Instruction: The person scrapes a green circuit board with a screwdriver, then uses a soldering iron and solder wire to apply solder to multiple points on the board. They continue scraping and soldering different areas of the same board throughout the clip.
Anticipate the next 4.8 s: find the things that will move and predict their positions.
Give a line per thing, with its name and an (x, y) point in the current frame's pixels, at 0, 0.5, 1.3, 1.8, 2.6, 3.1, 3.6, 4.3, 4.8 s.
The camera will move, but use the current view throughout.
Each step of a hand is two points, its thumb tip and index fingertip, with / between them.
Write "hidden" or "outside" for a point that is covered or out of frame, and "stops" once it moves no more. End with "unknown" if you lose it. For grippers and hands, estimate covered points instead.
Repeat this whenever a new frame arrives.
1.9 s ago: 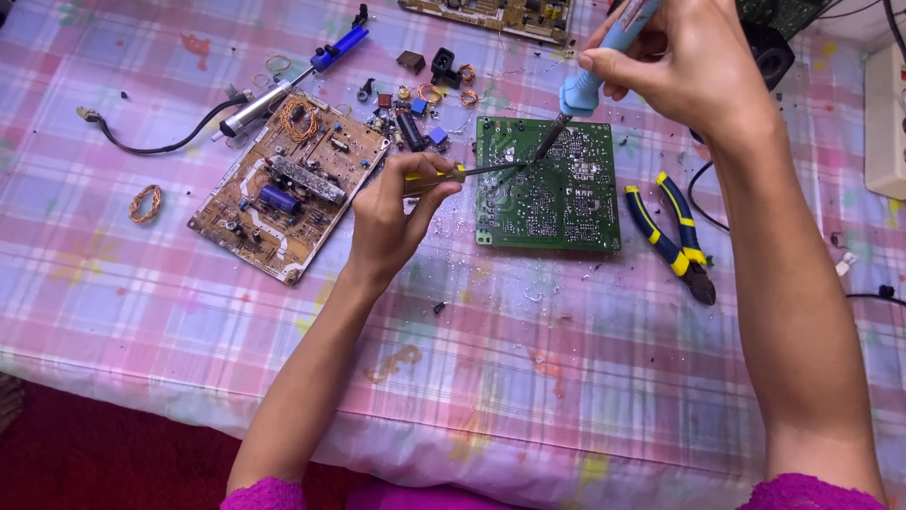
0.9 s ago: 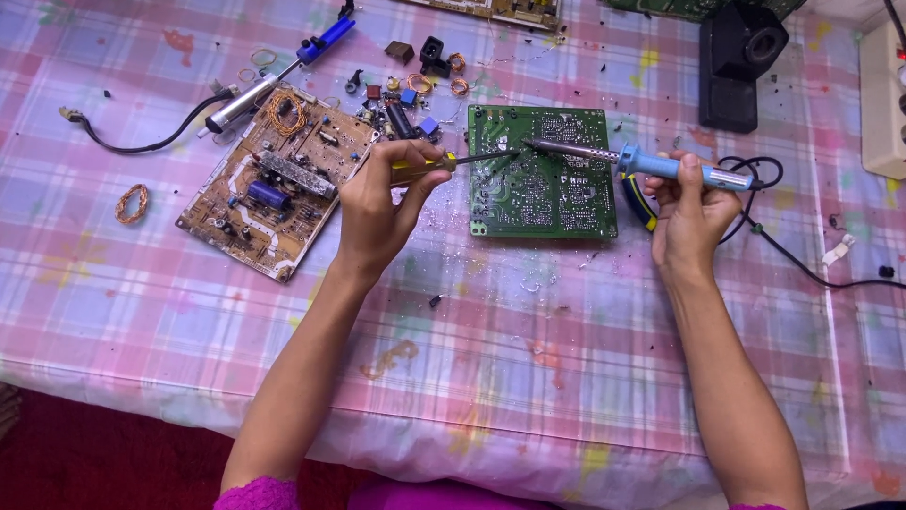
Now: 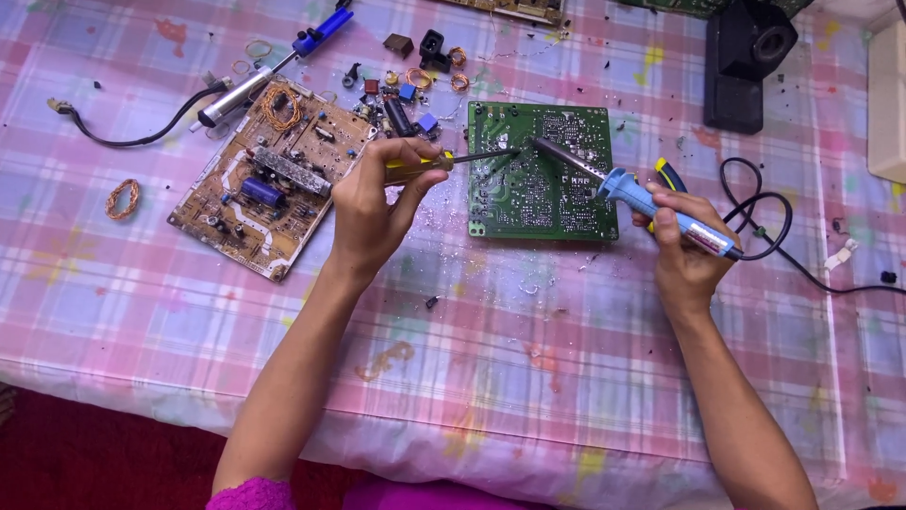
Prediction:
light blue soldering iron: (630, 191) (627, 194) (624, 192) (632, 188) (633, 190) (589, 226) (621, 196) (631, 196) (630, 194)
left hand: (444, 173)/(415, 161) (444, 173)/(415, 161) (444, 173)/(415, 159) (445, 177)/(420, 166) (451, 178)/(422, 169) (453, 176)/(430, 172) stops
right hand: (660, 209)/(655, 200) (660, 208)/(654, 201) (654, 205)/(649, 197) (667, 195)/(660, 194) (675, 196)/(666, 196) (591, 256)/(587, 246) (657, 211)/(644, 207) (666, 209)/(659, 203) (664, 207)/(654, 203)

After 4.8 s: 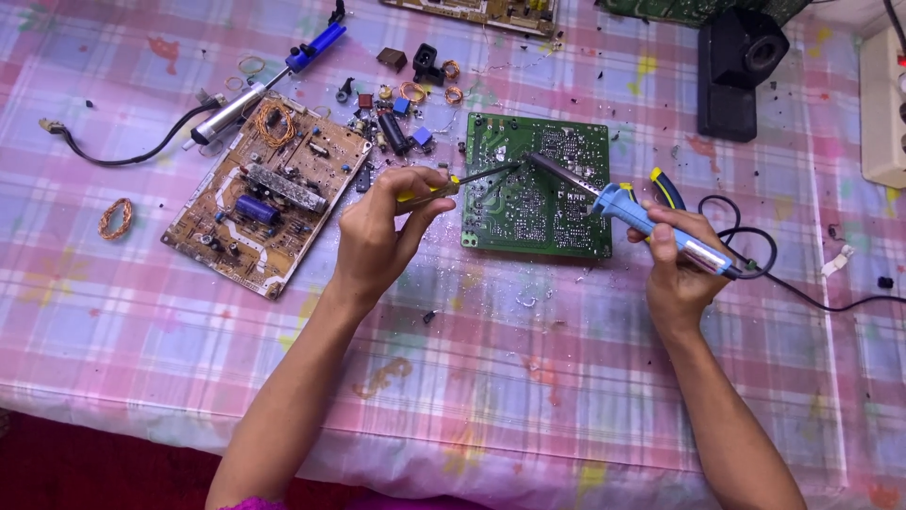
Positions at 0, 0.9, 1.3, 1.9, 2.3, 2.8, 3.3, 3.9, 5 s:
light blue soldering iron: (626, 208) (634, 203) (635, 199) (636, 199) (637, 198) (638, 197) (637, 197) (637, 197) (647, 162)
right hand: (660, 222)/(650, 217) (676, 210)/(662, 205) (681, 203)/(668, 199) (682, 200)/(671, 195) (684, 201)/(671, 197) (684, 202)/(673, 200) (685, 203)/(672, 200) (684, 202)/(669, 202) (680, 158)/(682, 157)

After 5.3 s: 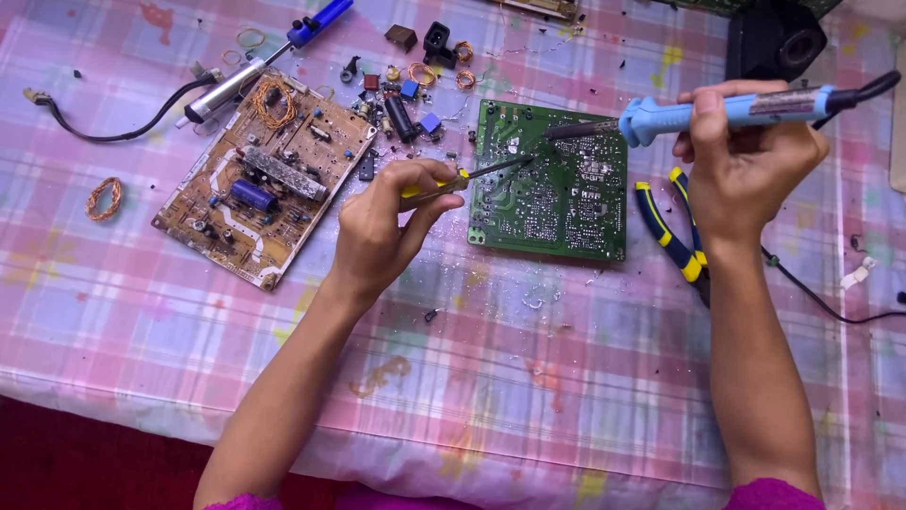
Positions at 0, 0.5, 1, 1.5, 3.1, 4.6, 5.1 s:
light blue soldering iron: (662, 120) (658, 121) (655, 120) (655, 120) (677, 135) (663, 187) (667, 189)
right hand: (707, 87)/(700, 105) (702, 82)/(695, 104) (699, 81)/(695, 104) (700, 81)/(695, 104) (732, 108)/(718, 124) (709, 190)/(697, 188) (711, 189)/(699, 186)

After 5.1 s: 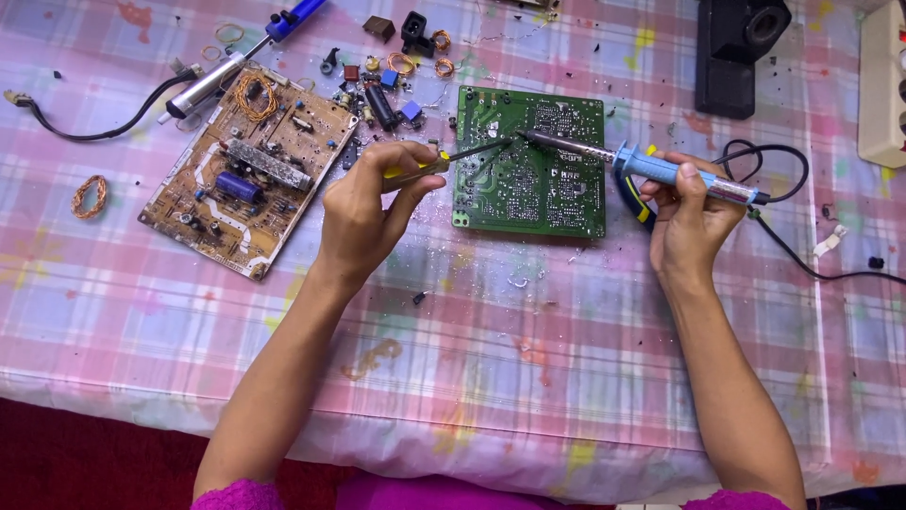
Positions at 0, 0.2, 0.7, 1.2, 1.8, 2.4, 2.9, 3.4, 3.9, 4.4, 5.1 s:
light blue soldering iron: (640, 166) (640, 166) (614, 81) (558, 43) (581, 41) (588, 51) (606, 94) (623, 135) (639, 173) stops
right hand: (681, 163)/(670, 161) (679, 163)/(667, 159) (638, 42)/(630, 50) outside/(585, 28) outside/(614, 23) (616, 14)/(618, 31) unknown

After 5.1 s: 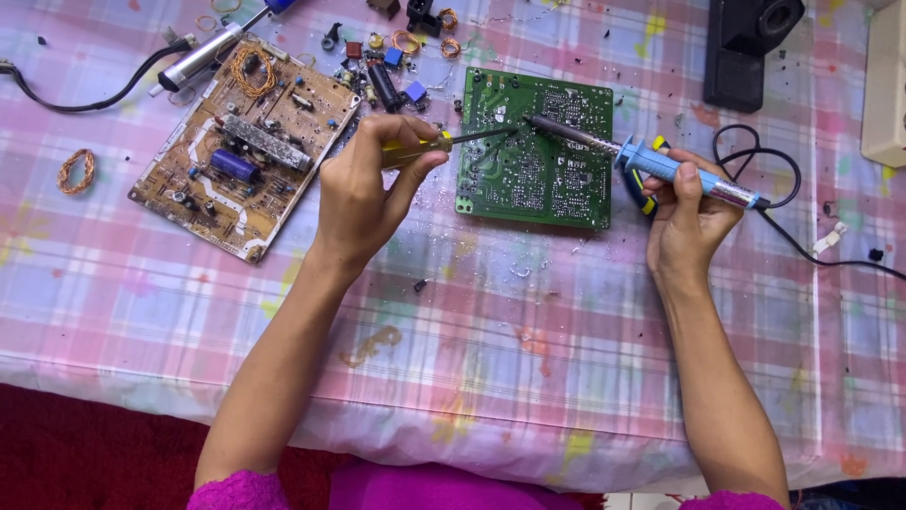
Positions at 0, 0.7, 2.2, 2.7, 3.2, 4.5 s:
light blue soldering iron: (646, 160) (650, 162) (631, 185) (641, 182) (641, 179) (654, 168)
right hand: (683, 163)/(674, 156) (693, 162)/(681, 160) (654, 200)/(649, 193) (672, 192)/(663, 186) (676, 189)/(666, 181) (694, 170)/(683, 166)

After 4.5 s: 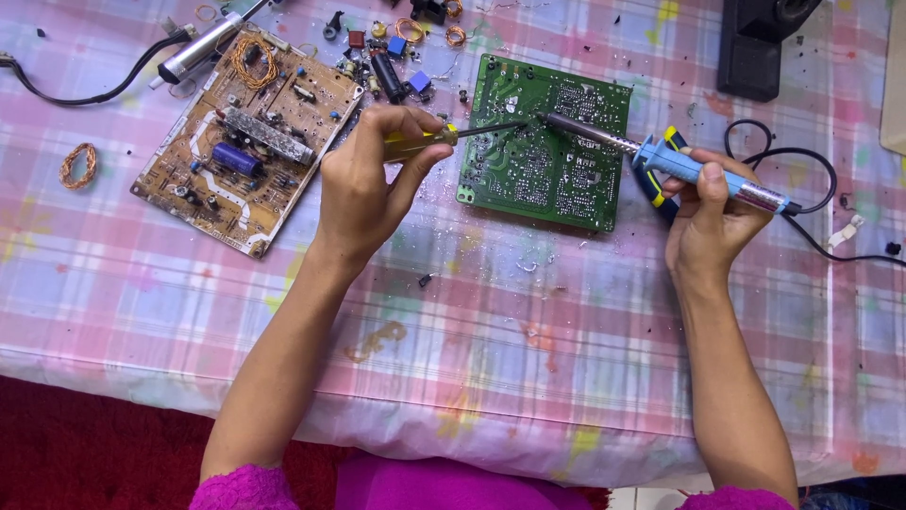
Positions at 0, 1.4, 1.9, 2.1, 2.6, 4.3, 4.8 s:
light blue soldering iron: (665, 160) (659, 157) (654, 160) (652, 161) (646, 168) (650, 172) (631, 191)
right hand: (708, 162)/(697, 158) (704, 161)/(691, 156) (700, 164)/(687, 162) (694, 167)/(681, 166) (684, 175)/(672, 169) (692, 178)/(676, 174) (638, 209)/(636, 200)

